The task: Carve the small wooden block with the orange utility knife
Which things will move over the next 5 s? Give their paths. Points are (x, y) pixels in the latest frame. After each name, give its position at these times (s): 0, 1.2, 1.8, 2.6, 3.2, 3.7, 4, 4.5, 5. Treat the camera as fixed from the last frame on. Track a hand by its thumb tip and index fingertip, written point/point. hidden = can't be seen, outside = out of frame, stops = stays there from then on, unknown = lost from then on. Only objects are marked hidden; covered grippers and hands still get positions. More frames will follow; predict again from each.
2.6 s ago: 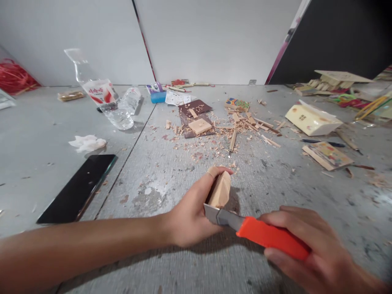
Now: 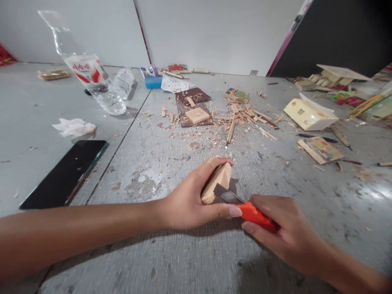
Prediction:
small wooden block: (217, 181) (222, 190) (224, 194) stops
orange utility knife: (248, 212) (248, 219) (248, 222) stops
left hand: (243, 215)/(234, 167) (245, 226)/(239, 176) (247, 234)/(242, 179) stops
right hand: (241, 218)/(257, 227) (240, 225)/(253, 231) (241, 228)/(251, 232) (240, 229)/(247, 231) (240, 229)/(245, 230) stops

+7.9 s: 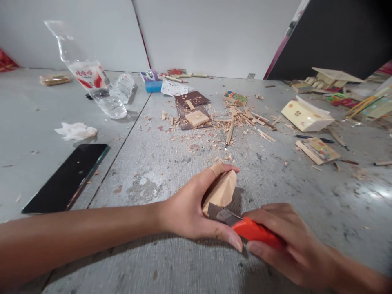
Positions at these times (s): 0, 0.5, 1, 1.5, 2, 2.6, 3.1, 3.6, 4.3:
small wooden block: (221, 193) (220, 183) (221, 189) (221, 188) (218, 186) (217, 188) (222, 198) stops
orange utility knife: (247, 229) (249, 220) (246, 222) (247, 218) (247, 214) (247, 221) (244, 227) stops
left hand: (247, 266)/(239, 173) (243, 240)/(232, 163) (244, 240)/(243, 171) (247, 237)/(237, 169) (253, 228)/(231, 166) (242, 257)/(235, 170) (245, 269)/(243, 182) (246, 257)/(245, 183) (245, 254)/(244, 182)
right hand: (251, 241)/(242, 226) (251, 232)/(243, 221) (248, 234)/(240, 229) (262, 226)/(245, 224) (255, 220)/(245, 218) (250, 228)/(244, 230) (247, 228)/(238, 228) (248, 234)/(239, 226) (248, 235)/(239, 227)

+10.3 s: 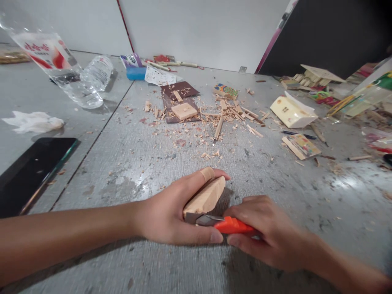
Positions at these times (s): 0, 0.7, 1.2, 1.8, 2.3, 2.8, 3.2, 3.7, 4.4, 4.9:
small wooden block: (205, 199) (205, 199) (205, 196) (201, 191) (205, 200) (204, 197) (205, 198) (204, 195) (202, 191) (203, 192)
orange utility knife: (225, 225) (224, 226) (227, 222) (229, 218) (224, 229) (226, 226) (227, 225) (228, 222) (228, 218) (228, 219)
left hand: (227, 248)/(229, 182) (228, 249)/(229, 183) (230, 243)/(228, 176) (225, 247)/(223, 175) (229, 278)/(231, 180) (229, 258)/(226, 178) (230, 255)/(230, 176) (231, 248)/(225, 176) (232, 237)/(220, 168) (235, 243)/(223, 176)
right hand: (227, 240)/(233, 237) (227, 239)/(227, 233) (229, 234)/(231, 233) (230, 234)/(236, 233) (229, 247)/(234, 241) (231, 242)/(233, 238) (231, 242)/(232, 237) (229, 235)/(233, 233) (227, 229)/(235, 231) (227, 230)/(235, 232)

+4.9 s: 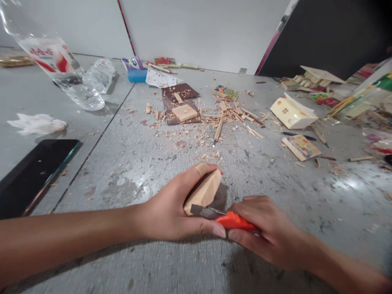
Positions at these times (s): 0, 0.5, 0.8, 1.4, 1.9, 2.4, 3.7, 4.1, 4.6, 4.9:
left hand: (234, 244)/(223, 177) (227, 236)/(226, 179) (228, 235)/(226, 181) (227, 239)/(226, 179) (228, 245)/(226, 177) (227, 243)/(227, 181) (226, 238)/(228, 182) (225, 232)/(227, 181) (226, 237)/(228, 182) (225, 239)/(227, 183)

